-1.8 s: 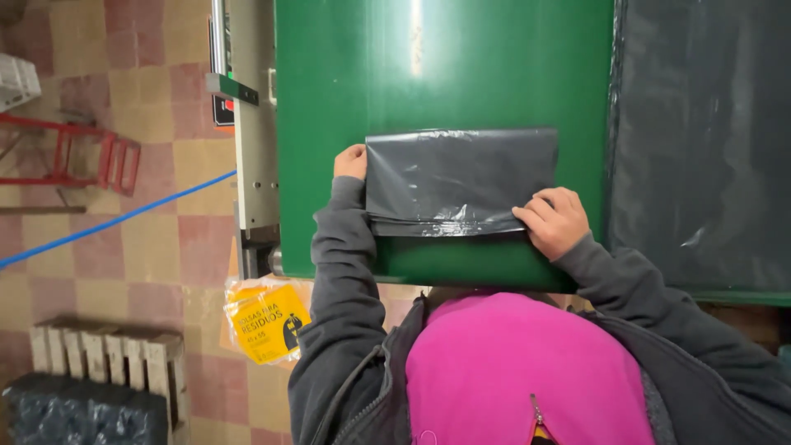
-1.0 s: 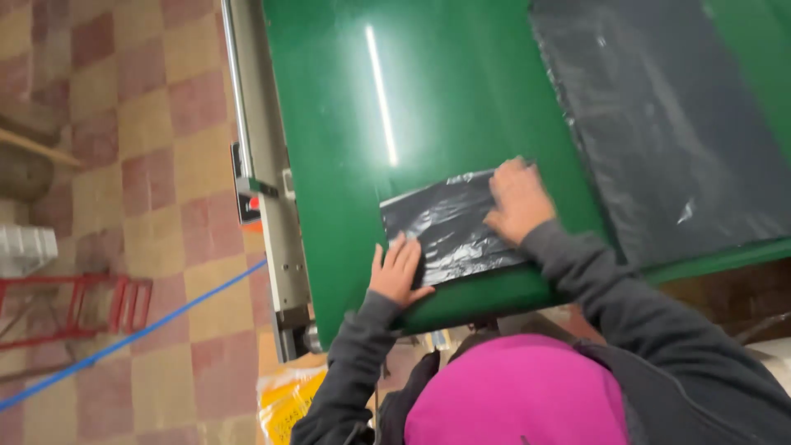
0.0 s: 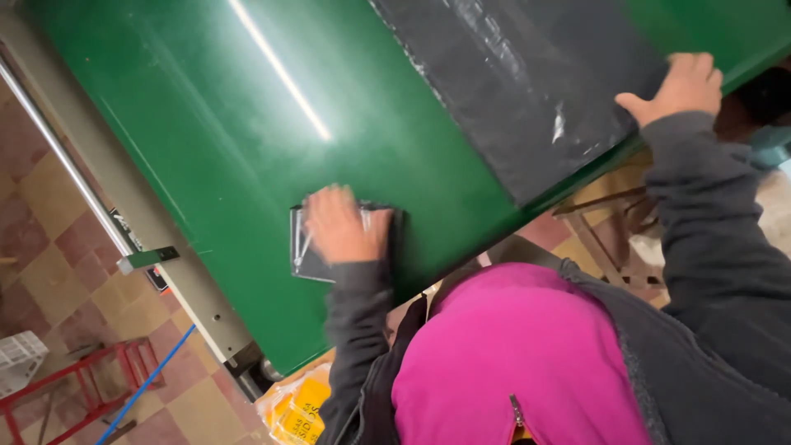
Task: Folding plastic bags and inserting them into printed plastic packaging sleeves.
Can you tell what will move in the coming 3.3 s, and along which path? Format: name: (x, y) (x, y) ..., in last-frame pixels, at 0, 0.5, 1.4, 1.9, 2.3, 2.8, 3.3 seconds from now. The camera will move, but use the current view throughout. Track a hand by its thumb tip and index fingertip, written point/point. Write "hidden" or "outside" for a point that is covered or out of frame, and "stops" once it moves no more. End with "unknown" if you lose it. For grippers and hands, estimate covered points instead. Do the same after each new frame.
black plastic bag bundle: (519, 80) (525, 60) (560, 49) (500, 36) (493, 33) (520, 66) (554, 57)
left hand: (387, 219)/(349, 195) (553, 195)/(532, 153) (533, 179)/(532, 168) (420, 83)/(423, 87) (429, 81)/(422, 86) (413, 98)/(412, 97) (530, 80)/(509, 37)
right hand: (623, 103)/(665, 77) (644, 101)/(686, 82) (690, 57)/(669, 56) unknown

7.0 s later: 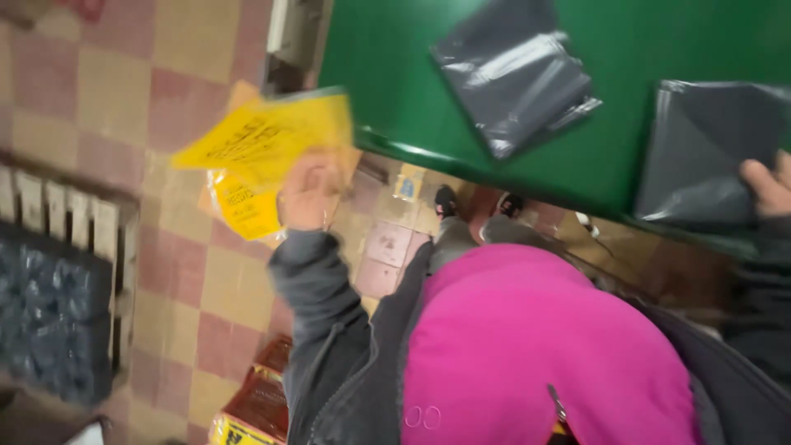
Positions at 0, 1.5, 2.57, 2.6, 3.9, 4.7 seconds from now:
black plastic bag bundle: (513, 74) (513, 74) (513, 74) (513, 74) (537, 113) (531, 160)
yellow printed packaging sleeve: (266, 138) (687, 33) (744, 90) (730, 100) hidden (693, 131)
yellow printed packaging sleeve: hidden (260, 200) (260, 200) (260, 200) (250, 205) (285, 99)
left hand: (329, 176)/(332, 165) (635, 121)/(625, 108) (661, 111)/(653, 93) (608, 88)/(598, 67) (290, 197)/(282, 198) (355, 133)/(349, 125)

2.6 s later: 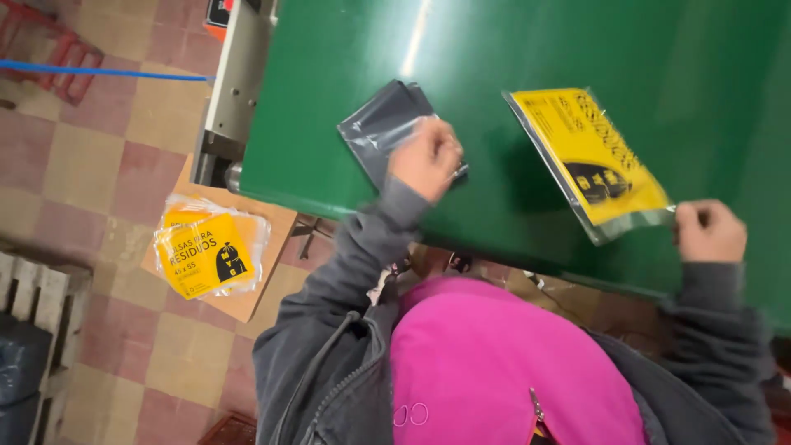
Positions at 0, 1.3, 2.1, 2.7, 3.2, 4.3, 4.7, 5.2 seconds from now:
black plastic bag bundle: (389, 133) (434, 174) (435, 209) (452, 198) (410, 208) (405, 218) (412, 215) hidden
yellow printed packaging sleeve: (585, 161) hidden (560, 184) stops
yellow printed packaging sleeve: (208, 256) (200, 258) (223, 162) (375, 108) (370, 98) (383, 131) (404, 180) (570, 193)
left hand: (457, 151)/(448, 137) (240, 249)/(232, 250) (283, 189)/(278, 182) (401, 148)/(398, 143) (420, 147)/(417, 142) (352, 197)/(349, 196) (352, 216)/(346, 208) (537, 248)/(538, 237)
right hand: (686, 203)/(682, 215) (453, 180)/(465, 174) (464, 210)/(461, 205) (476, 213)/(477, 193) (421, 206)/(425, 181) (440, 173)/(444, 177) (475, 188)/(470, 199) (643, 206)/(645, 206)

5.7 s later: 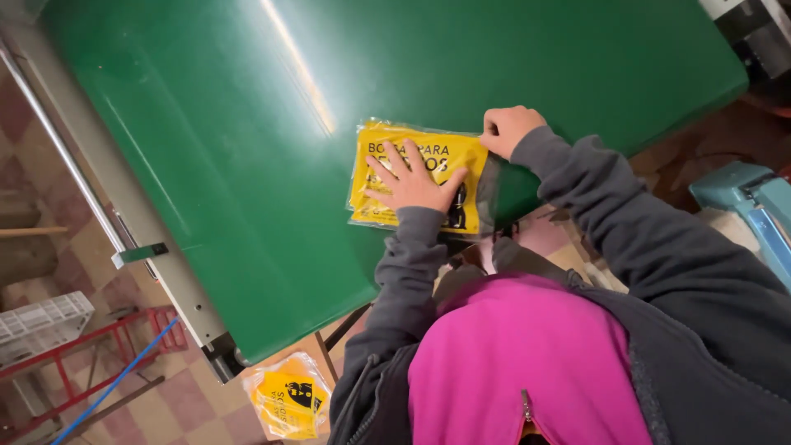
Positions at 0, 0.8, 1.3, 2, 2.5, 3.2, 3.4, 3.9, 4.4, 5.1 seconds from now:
yellow printed packaging sleeve: (420, 225) (397, 188) (623, 288) (706, 377) (737, 392) (724, 384) (728, 383) (748, 390) (783, 404) (770, 397)
yellow printed packaging sleeve: (420, 177) (386, 206) (616, 318) (686, 349) (697, 321) (715, 327) (714, 322) (723, 318) (737, 318) (742, 316)
light blue heat sealer: (748, 210) (748, 210) (748, 210) (748, 210) (748, 210) (748, 210) (748, 210) (748, 210) (748, 210) outside
left hand: (463, 170)/(406, 140) (439, 223)/(370, 170) (575, 295)/(593, 284) (703, 295)/(697, 290) (737, 267)/(716, 259) (761, 263)/(751, 246) (751, 255)/(744, 242) (761, 254)/(754, 246) (766, 364)/outside (771, 409)/outside
right hand: (484, 139)/(491, 137) (424, 210)/(430, 205) (609, 408)/(618, 403) (773, 390)/(772, 385) outside outside outside outside (786, 376)/outside outside

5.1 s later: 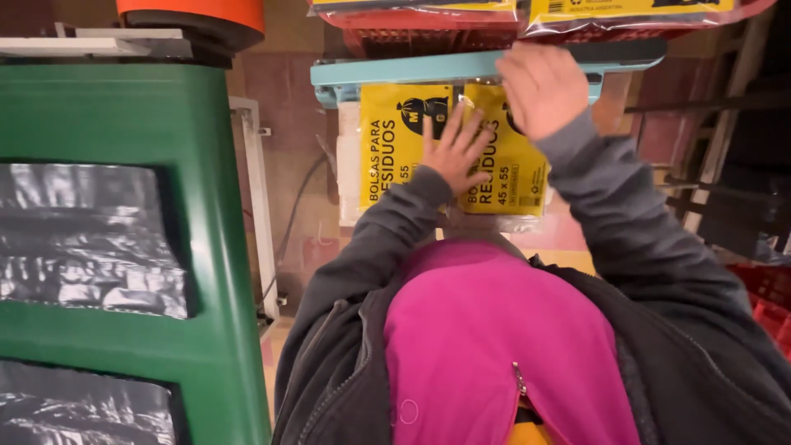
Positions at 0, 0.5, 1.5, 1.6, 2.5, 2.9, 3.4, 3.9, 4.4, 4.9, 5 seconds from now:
yellow printed packaging sleeve: (507, 155) (509, 152) (505, 158) (505, 158) (505, 158) (505, 158) (505, 158) (506, 161) (558, 196) outside outside
yellow printed packaging sleeve: (405, 146) (405, 146) (403, 151) (402, 149) (405, 147) (407, 149) (406, 159) (419, 158) (384, 190) outside outside
light blue heat sealer: (484, 67) (470, 69) (446, 82) (446, 80) (451, 78) (454, 78) (456, 86) (475, 86) stops
left hand: (486, 175)/(482, 127) (493, 179)/(496, 130) (420, 212)/(397, 170) (415, 218)/(397, 180) (388, 195)/(364, 171) (399, 157)/(357, 139) (397, 158)/(364, 143) (404, 153)/(388, 149) (366, 200)/(363, 186) outside outside
right hand: (510, 87)/(504, 67) (501, 75)/(490, 55) (484, 77)/(479, 64) (483, 78)/(478, 61) (489, 74)/(490, 56) (489, 76)/(488, 60) (489, 76)/(490, 64) (511, 157)/(545, 140) (580, 198)/(588, 179) outside outside

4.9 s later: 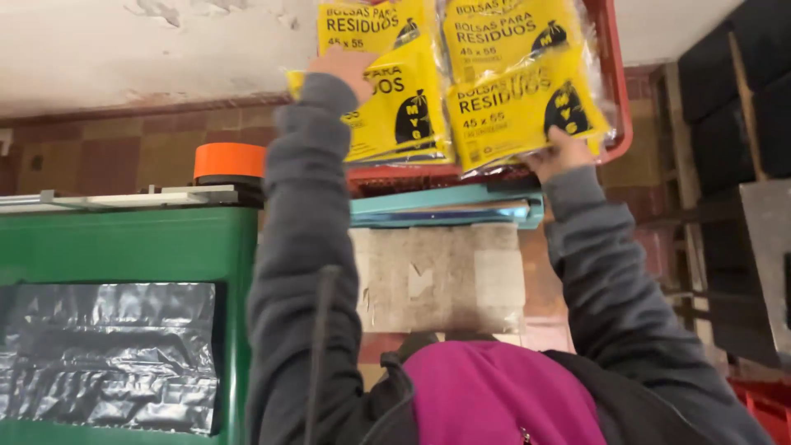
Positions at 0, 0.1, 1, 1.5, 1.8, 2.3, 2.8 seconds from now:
yellow printed packaging sleeve: (525, 114) (528, 115) (327, 180) hidden hidden hidden hidden
black plastic bag bundle: (101, 356) (101, 356) (101, 356) (118, 379) (109, 397) (95, 386) (140, 358)
left hand: (370, 85)/(373, 59) (378, 81)/(378, 52) (253, 367)/(197, 361) (223, 441)/(187, 436) outside/(178, 444) outside (103, 435)/(107, 432)
right hand: (560, 131)/(563, 111) (556, 144)/(547, 134) (300, 283)/(285, 271) (224, 294)/(240, 260) (188, 307)/(196, 279) (91, 301)/(106, 301) (68, 319)/(55, 304)

